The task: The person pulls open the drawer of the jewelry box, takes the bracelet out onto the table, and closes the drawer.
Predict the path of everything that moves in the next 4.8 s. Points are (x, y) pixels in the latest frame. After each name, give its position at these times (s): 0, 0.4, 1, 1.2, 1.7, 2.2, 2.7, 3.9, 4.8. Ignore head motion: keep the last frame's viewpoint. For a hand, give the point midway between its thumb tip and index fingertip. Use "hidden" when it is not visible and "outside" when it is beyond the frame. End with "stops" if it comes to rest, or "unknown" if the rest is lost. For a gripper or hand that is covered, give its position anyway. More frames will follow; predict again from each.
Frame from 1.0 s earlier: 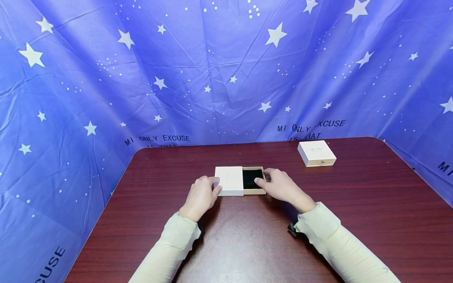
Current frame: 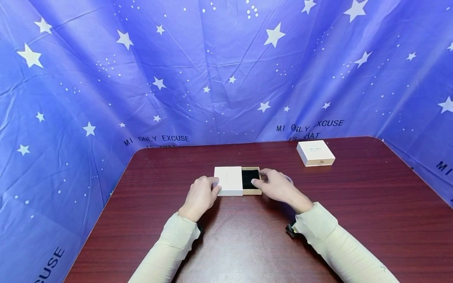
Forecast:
right hand: (262, 176) (261, 177) (260, 177) (260, 177) (258, 178) (255, 179) (252, 180) (249, 182) (247, 183)

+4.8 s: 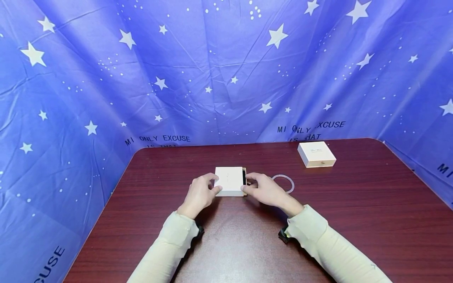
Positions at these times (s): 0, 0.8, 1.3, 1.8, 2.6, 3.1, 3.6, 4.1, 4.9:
left hand: (225, 184) (225, 184) (225, 184) (225, 183) (228, 176) (238, 170) (251, 166) (266, 164) (294, 166)
right hand: (248, 184) (246, 185) (246, 185) (246, 185) (252, 179) (265, 170) (284, 166) (297, 165) (314, 160)

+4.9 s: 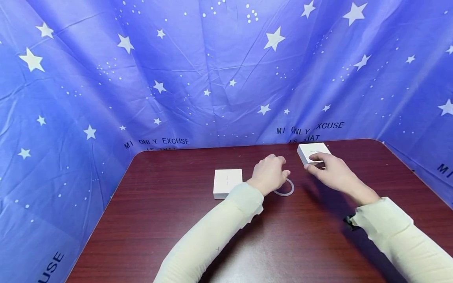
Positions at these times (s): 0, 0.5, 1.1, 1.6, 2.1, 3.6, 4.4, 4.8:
left hand: (293, 167) (306, 171) (318, 178) (322, 175) (328, 173) (324, 178) (323, 184) (323, 187)
right hand: (314, 161) (322, 159) (327, 158) (332, 157) (330, 159) (330, 166) (335, 169) (336, 170)

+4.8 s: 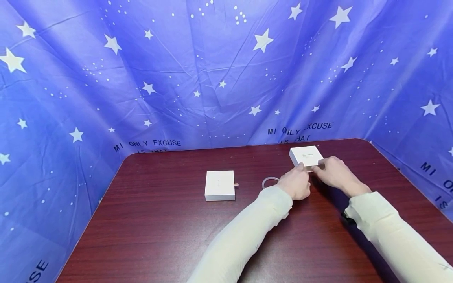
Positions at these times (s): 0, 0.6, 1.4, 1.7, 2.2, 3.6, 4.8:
white jewelry box with dark lettering: (308, 159) (308, 159) (308, 162) (309, 163) (310, 165) (311, 171) (311, 172)
left hand: (313, 186) (314, 188) (316, 189) (316, 190) (317, 191) (322, 195) (316, 175)
right hand: (325, 170) (325, 172) (327, 174) (327, 175) (326, 173) (329, 177) (334, 177)

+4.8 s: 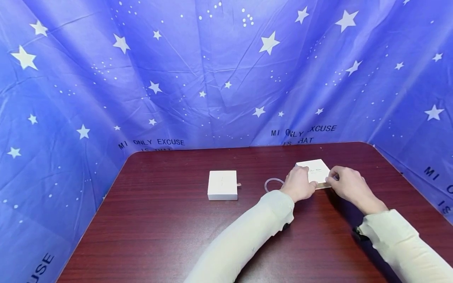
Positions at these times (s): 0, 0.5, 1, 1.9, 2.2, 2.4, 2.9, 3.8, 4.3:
white jewelry box with dark lettering: (314, 174) (316, 174) (317, 175) (316, 178) (316, 178) (317, 179) (318, 182) (318, 189) (320, 192)
left hand: (319, 177) (313, 174) (315, 177) (316, 182) (316, 183) (316, 183) (314, 184) (312, 188) (312, 192)

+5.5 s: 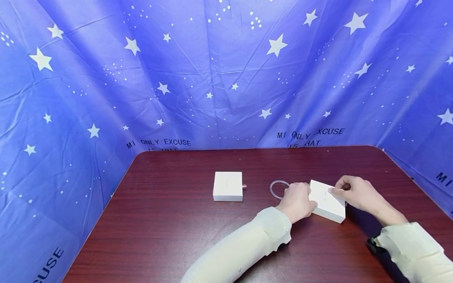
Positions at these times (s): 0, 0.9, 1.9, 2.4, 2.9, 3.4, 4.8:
white jewelry box with dark lettering: (327, 200) (327, 204) (325, 208) (323, 210) (319, 212) (315, 213) (305, 215)
left hand: (319, 202) (318, 207) (317, 211) (316, 213) (312, 216) (308, 217) (298, 220)
right hand: (340, 191) (339, 193) (338, 197) (334, 199) (331, 201) (326, 201) (316, 202)

